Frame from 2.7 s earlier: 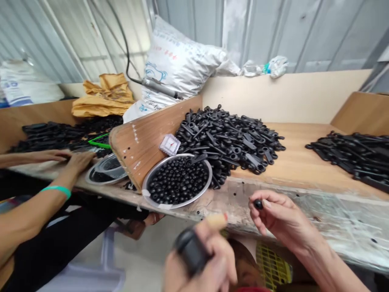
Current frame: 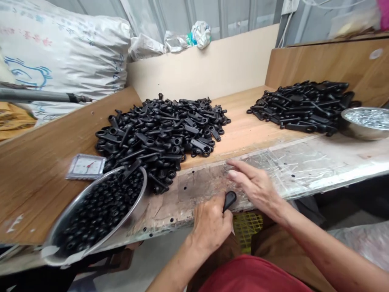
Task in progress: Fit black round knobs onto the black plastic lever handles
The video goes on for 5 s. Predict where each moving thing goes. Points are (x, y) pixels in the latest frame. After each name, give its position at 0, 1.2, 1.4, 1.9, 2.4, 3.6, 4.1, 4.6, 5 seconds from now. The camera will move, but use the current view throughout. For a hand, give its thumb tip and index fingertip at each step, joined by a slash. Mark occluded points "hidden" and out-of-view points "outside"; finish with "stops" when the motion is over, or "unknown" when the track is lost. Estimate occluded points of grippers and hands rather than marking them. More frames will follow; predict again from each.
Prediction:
black plastic lever handle: (229, 202) (288, 141) (329, 99) hidden hidden hidden hidden hidden hidden
black plastic lever handle: hidden hidden hidden hidden hidden (179, 188) (180, 197) (180, 191) (207, 209)
black round knob: hidden hidden hidden hidden hidden hidden hidden (170, 179) (231, 204)
left hand: (222, 209)/(226, 193) (213, 198)/(206, 184) (217, 198)/(208, 183) (212, 201)/(207, 189) unknown
right hand: (229, 172)/(222, 165) (300, 141)/(297, 140) (336, 98)/(337, 101) (240, 148)/(236, 145) (216, 147)/(210, 148) (163, 187)/(160, 184) (136, 193)/(137, 205) (169, 181)/(168, 175) (233, 204)/(227, 198)

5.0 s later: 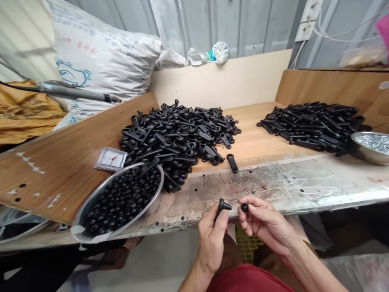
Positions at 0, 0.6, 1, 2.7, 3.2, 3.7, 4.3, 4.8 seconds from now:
black plastic lever handle: (221, 210) (236, 216) (239, 222) (246, 199) hidden hidden hidden hidden
black round knob: (245, 208) (252, 213) (256, 220) hidden hidden hidden hidden hidden
black plastic lever handle: (233, 163) (233, 163) (233, 163) (233, 163) (233, 163) (233, 163) (232, 163) (224, 177)
left hand: (225, 210)/(232, 218) (243, 217)/(242, 206) (241, 225)/(234, 205) (240, 200)/(235, 186) (227, 201)/(230, 194) (235, 198)/(231, 186) (233, 197)/(234, 191) (218, 198)/(216, 184)
right hand: (248, 208)/(241, 202) (254, 214)/(244, 210) (259, 217)/(248, 218) (261, 197)/(256, 198) unknown

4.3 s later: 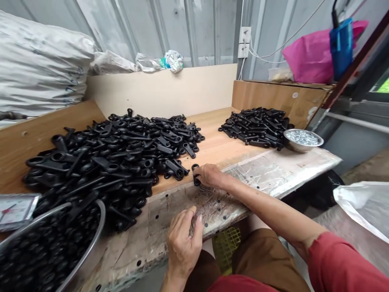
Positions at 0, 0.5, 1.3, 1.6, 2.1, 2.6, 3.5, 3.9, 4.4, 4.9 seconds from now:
black plastic lever handle: (196, 174) (187, 195) (154, 232) (157, 251) (150, 241) (144, 232) (211, 263) (211, 265) (207, 238) (209, 216)
black round knob: hidden hidden hidden hidden hidden (168, 224) (227, 251) (225, 256) (215, 234) hidden
left hand: (197, 217)/(198, 210) (180, 223)/(176, 207) (147, 249)/(150, 228) (153, 243)/(161, 231) (154, 243)/(163, 229) (146, 236)/(148, 221) (220, 268)/(218, 240) (214, 271)/(210, 237) (205, 247)/(205, 222) (199, 224)/(202, 217)
right hand: (199, 177)/(195, 177) (184, 202)/(188, 205) (66, 243)/(74, 244) (49, 285)/(50, 290) (32, 286)/(37, 289) (163, 229)/(167, 219) (225, 261)/(220, 248) (223, 264)/(218, 260) (212, 239)/(209, 243) (187, 190)/(183, 196)

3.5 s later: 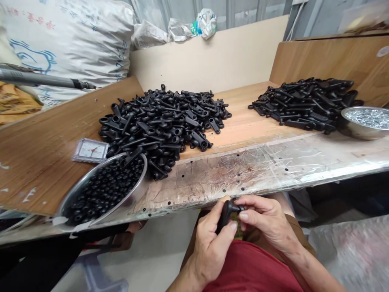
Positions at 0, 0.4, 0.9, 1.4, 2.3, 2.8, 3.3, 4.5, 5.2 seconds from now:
black plastic lever handle: (225, 216) (225, 217) (223, 198) (226, 183) (218, 171) (211, 174) (198, 170) (267, 94) hidden
black round knob: (241, 209) (238, 212) (231, 195) hidden hidden hidden hidden hidden hidden
left hand: (232, 221)/(233, 201) (227, 221)/(226, 197) (220, 204)/(223, 186) (217, 187)/(220, 183) (213, 181)/(216, 165) (215, 174)/(212, 173) (194, 161)/(194, 159) unknown
right hand: (238, 216)/(235, 206) (236, 217)/(232, 214) (228, 197)/(225, 200) (209, 157)/(205, 161) (223, 149)/(218, 150) (215, 157)/(211, 155) (209, 176)/(198, 170) (263, 96)/(270, 96) (213, 139)/(204, 133)

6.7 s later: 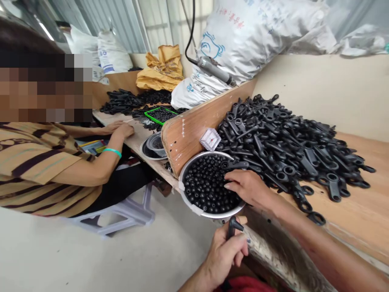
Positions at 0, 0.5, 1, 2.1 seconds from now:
black plastic lever handle: (233, 228) (301, 238) (345, 268) (331, 273)
black round knob: hidden (361, 272) outside outside
left hand: (245, 232)/(250, 231) (324, 247)/(313, 235) (363, 279)/(357, 260) (330, 271)/(338, 276)
right hand: (229, 185)/(226, 186) (360, 278)/(347, 264) outside outside

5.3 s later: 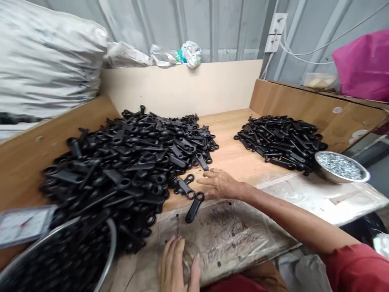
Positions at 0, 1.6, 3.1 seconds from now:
black plastic lever handle: (194, 208) hidden (199, 245)
right hand: (207, 192)/(201, 183) (79, 278)/(80, 283) (210, 245)/(207, 240)

